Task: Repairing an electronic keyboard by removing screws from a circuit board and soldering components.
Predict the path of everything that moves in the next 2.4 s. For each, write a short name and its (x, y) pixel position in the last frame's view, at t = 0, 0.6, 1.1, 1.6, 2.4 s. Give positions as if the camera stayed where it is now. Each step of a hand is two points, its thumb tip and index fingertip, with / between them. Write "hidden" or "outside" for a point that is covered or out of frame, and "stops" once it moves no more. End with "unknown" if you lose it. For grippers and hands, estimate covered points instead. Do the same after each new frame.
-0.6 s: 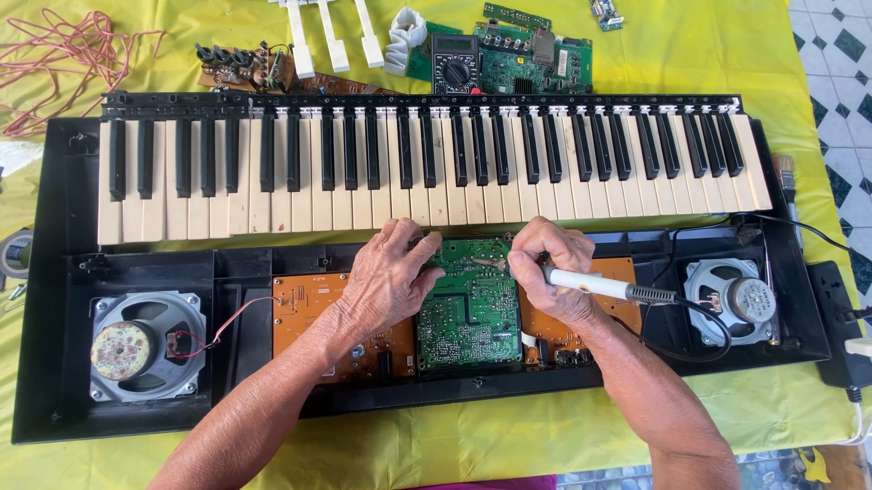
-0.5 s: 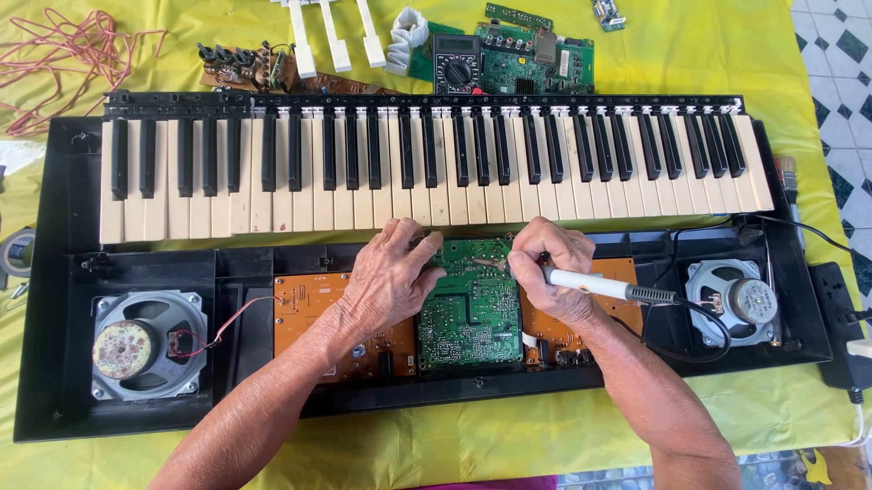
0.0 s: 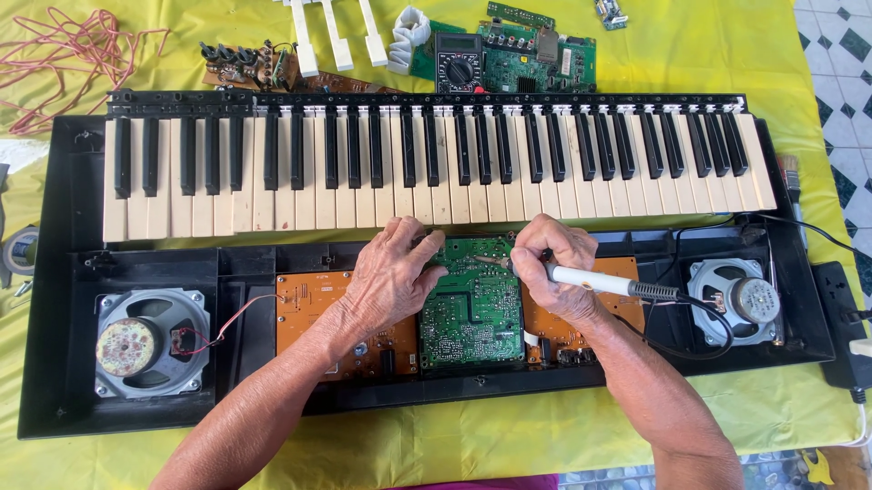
right hand: (514, 242)/(528, 265) (527, 239)/(531, 257) stops

